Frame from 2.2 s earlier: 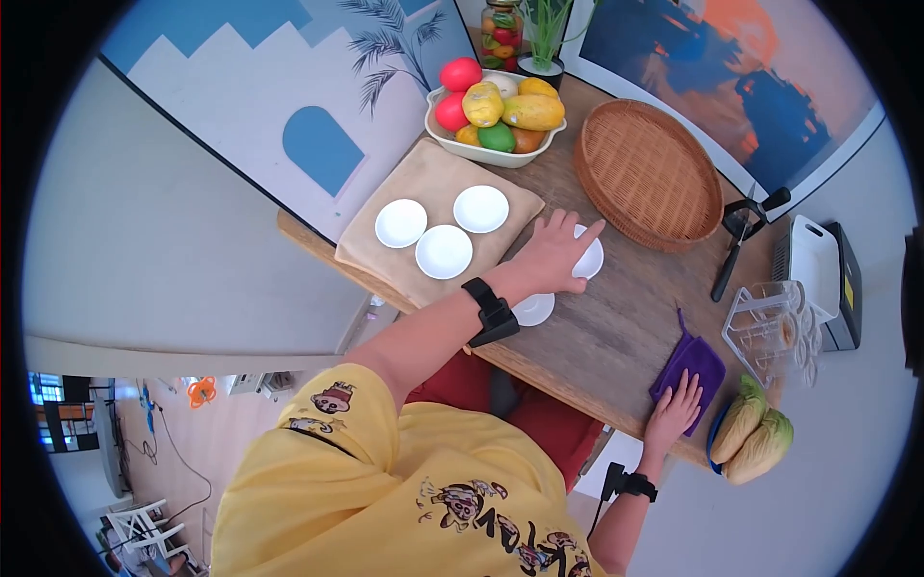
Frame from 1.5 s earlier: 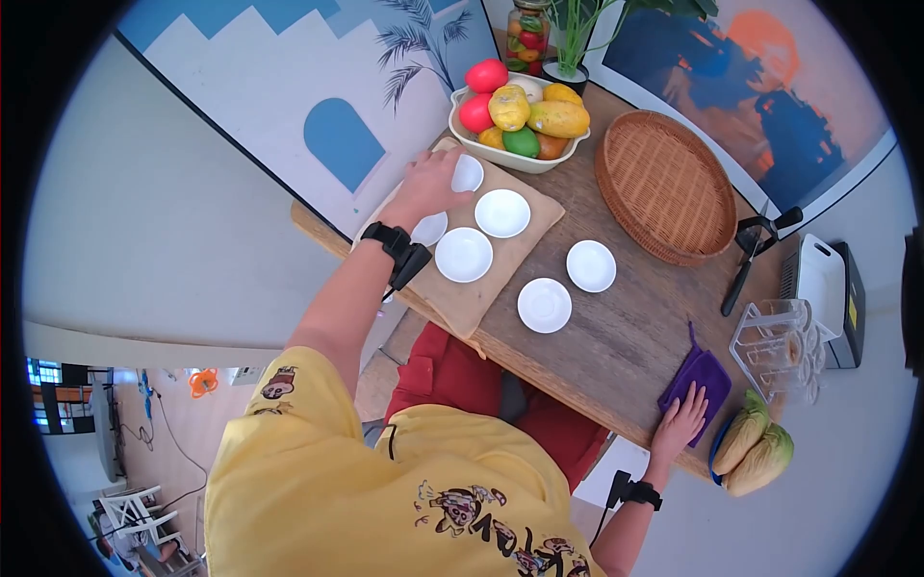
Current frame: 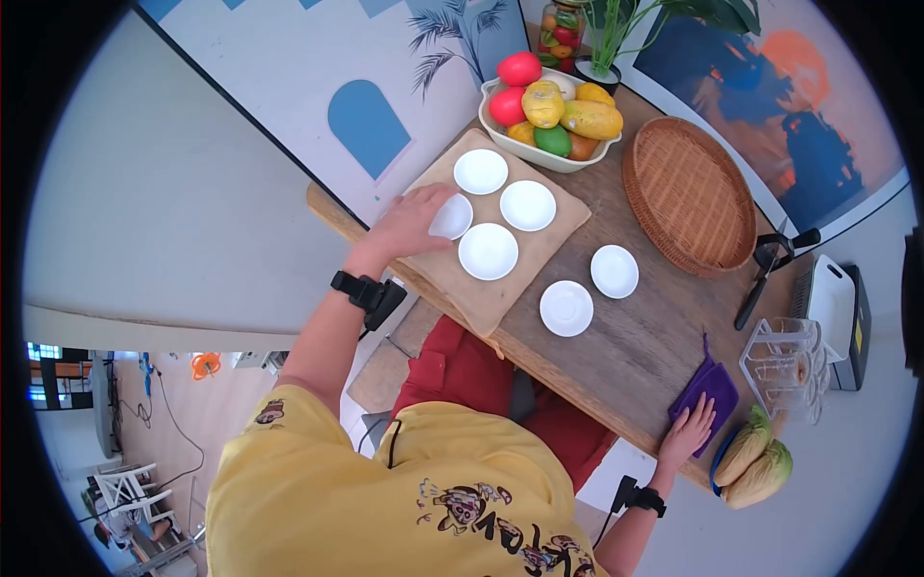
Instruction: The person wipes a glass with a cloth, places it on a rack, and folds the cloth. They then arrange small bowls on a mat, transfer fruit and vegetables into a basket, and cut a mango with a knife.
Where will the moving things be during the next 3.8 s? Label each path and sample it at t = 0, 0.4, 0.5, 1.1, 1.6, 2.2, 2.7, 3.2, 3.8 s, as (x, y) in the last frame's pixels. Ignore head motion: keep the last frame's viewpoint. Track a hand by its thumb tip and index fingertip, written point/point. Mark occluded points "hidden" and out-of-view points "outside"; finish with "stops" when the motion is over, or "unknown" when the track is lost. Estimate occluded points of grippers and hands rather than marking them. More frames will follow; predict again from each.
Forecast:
clear drinking glass: hidden hidden hidden (797, 395) (797, 392) (797, 389) (799, 384) (841, 424) (609, 359)
left hand: (445, 246)/(456, 191) (456, 259)/(475, 203) (467, 272)/(489, 215) (575, 361)/(596, 346) (587, 388)/(603, 377) (585, 386)/(602, 376) (586, 385)/(602, 375) (602, 398)/(623, 372) (588, 393)/(603, 323)

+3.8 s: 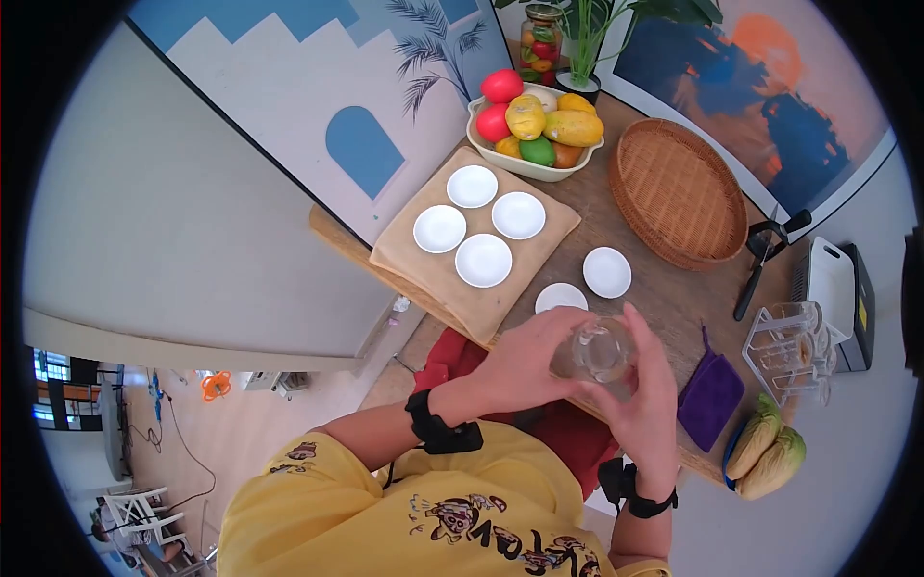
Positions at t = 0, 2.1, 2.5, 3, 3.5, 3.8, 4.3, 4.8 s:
clear drinking glass: (601, 351) (467, 163) stops
clear drinking glass: (811, 393) (811, 393) (811, 393) (811, 393) (814, 394) (817, 385) (853, 417) (650, 374)
left hand: (583, 386)/(592, 316) (479, 201)/(452, 168) (596, 403)/(627, 373) (592, 407)/(615, 385) (594, 406)/(614, 385) (594, 402)/(612, 380) (600, 405)/(620, 378) (621, 409)/(637, 334)

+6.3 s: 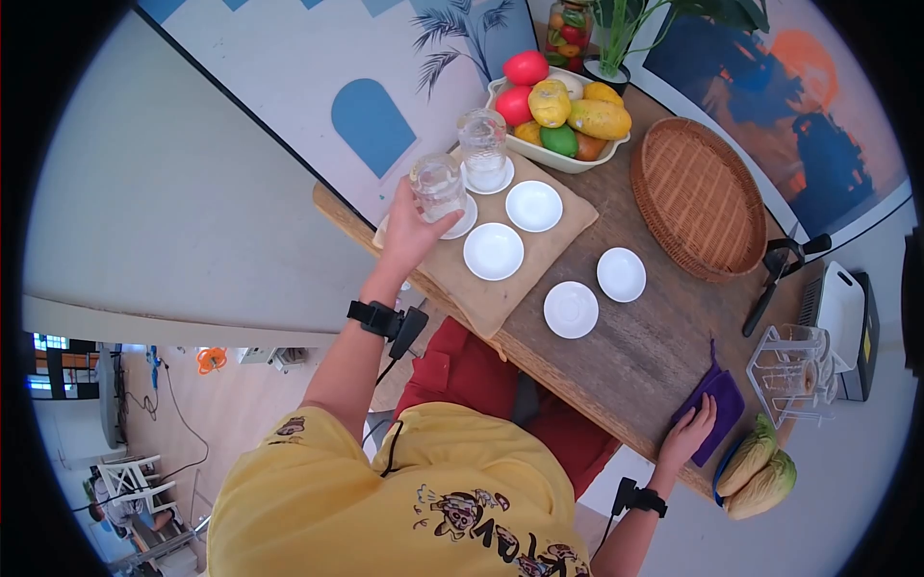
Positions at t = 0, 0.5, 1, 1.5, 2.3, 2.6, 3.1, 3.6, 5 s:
left hand: (461, 212)/(429, 183) (459, 234)/(429, 183) (456, 239)/(431, 192) (458, 238)/(431, 188) (410, 188)/(415, 164) (448, 162)/(450, 159) (460, 169)/(453, 173) (424, 161)/(431, 148) (561, 402)/(599, 394)

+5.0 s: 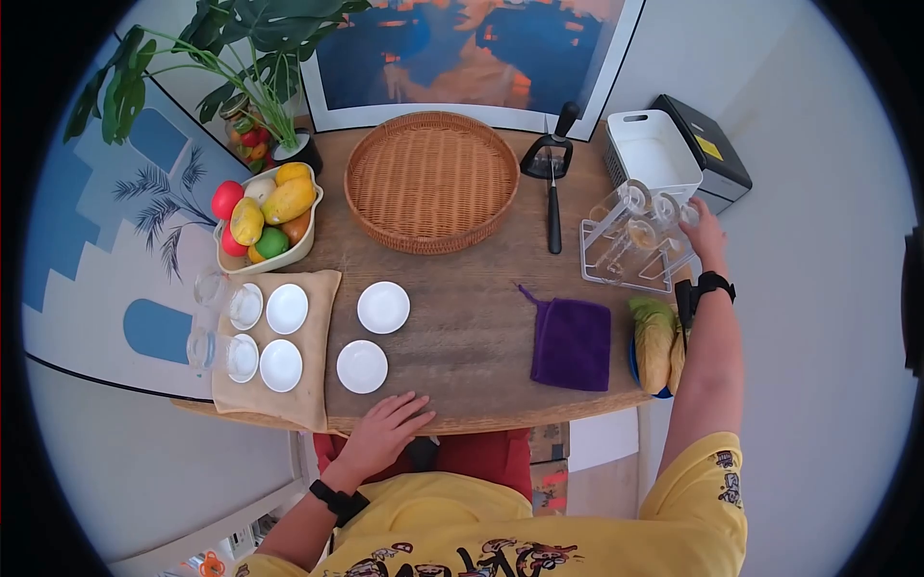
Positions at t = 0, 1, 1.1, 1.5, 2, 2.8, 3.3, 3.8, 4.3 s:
clear drinking glass: (681, 221) (426, 401) (393, 412) (361, 403) (237, 306) (260, 295) stops
clear drinking glass: hidden hidden hidden hidden hidden hidden hidden (665, 228) (673, 203)
left hand: (411, 440)/(432, 413) (420, 449)/(380, 380) (408, 446)/(367, 384) (382, 427)/(338, 376) (254, 314)/(213, 290) (272, 299)/(234, 278) (277, 309)/(229, 278) (428, 435)/(435, 411) (446, 434)/(450, 404)
right hand: (679, 224)/(689, 199) (438, 420)/(441, 348) (410, 430)/(396, 362) (370, 431)/(357, 363) (559, 351)/(577, 320) (569, 362)/(575, 342) unknown

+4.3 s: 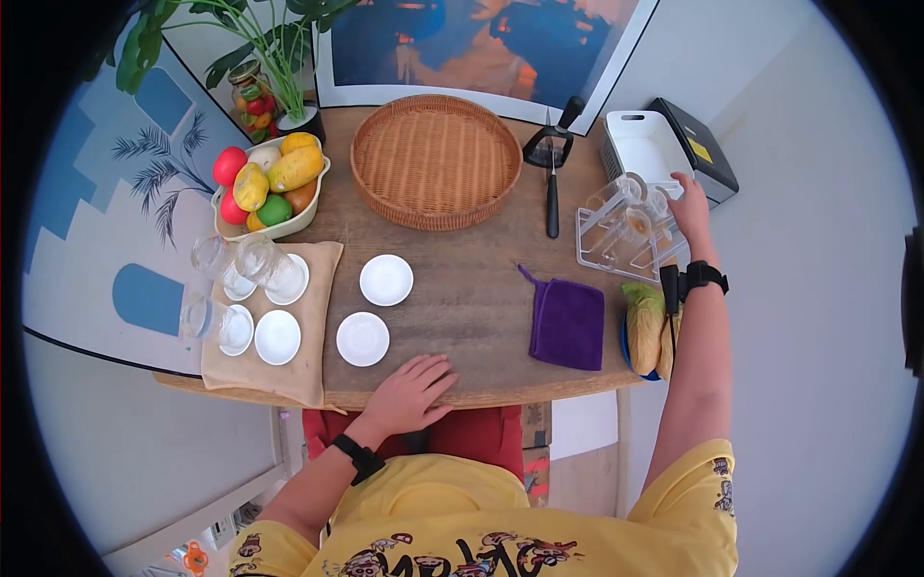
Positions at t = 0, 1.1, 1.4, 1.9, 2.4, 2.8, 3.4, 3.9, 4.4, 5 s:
clear drinking glass: (667, 196) (672, 197) (477, 353) (371, 392) (240, 332) (254, 325) stops
left hand: (448, 408)/(453, 377) (448, 407)/(447, 372) (442, 399)/(419, 337) (375, 423)/(340, 369) (256, 345)/(207, 325) (268, 336)/(222, 316) (270, 341)/(216, 316) (425, 415)/(433, 379) (452, 412)/(468, 380) (451, 409)/(464, 379)
right hand: (667, 197)/(672, 172) (684, 214)/(709, 180) (472, 375)/(493, 302) (368, 421)/(347, 350) (535, 322)/(550, 291) (554, 336)/(562, 317) (557, 338)/(561, 318) (553, 339)/(559, 319) (551, 351)/(557, 326) (554, 351)/(563, 325)

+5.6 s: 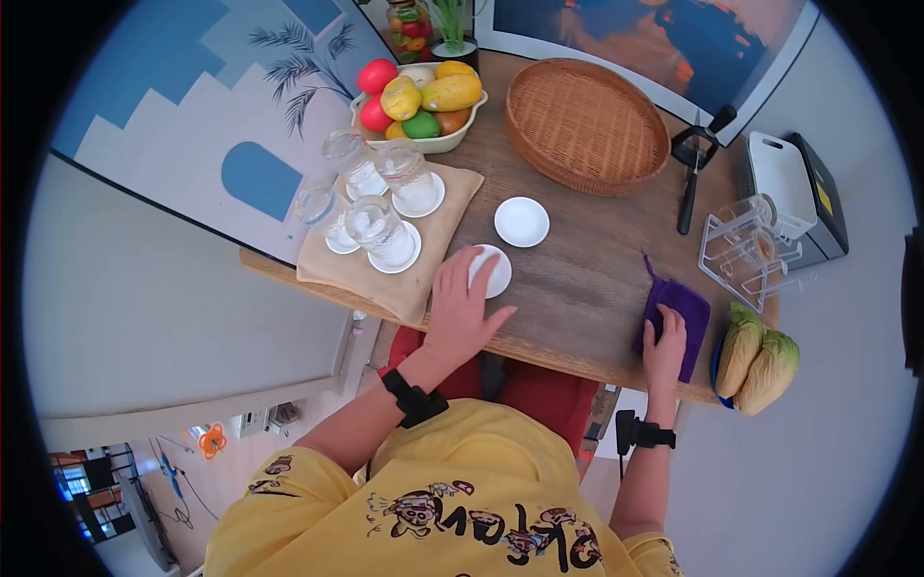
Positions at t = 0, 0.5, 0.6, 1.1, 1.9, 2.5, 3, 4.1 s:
small white bowl: (521, 222) (521, 222) (522, 222) (533, 230) (553, 269) (588, 291) (597, 132) (554, 142)
small white saucer: (485, 271) (485, 274) (485, 273) (485, 278) (493, 285) (518, 279) stops
left hand: (511, 314)/(502, 263) (496, 298)/(472, 242) (493, 299)/(470, 244) (494, 304)/(473, 255) (502, 312)/(482, 261) (513, 318)/(498, 255) (503, 310)/(488, 264) (497, 300)/(486, 272)
right hand: (647, 325)/(660, 305) (522, 246)/(541, 197) (513, 246)/(532, 196) (517, 253)/(539, 208) (536, 292)/(566, 248) (571, 309)/(605, 270) (586, 151)/(611, 107) (563, 168)/(570, 170)

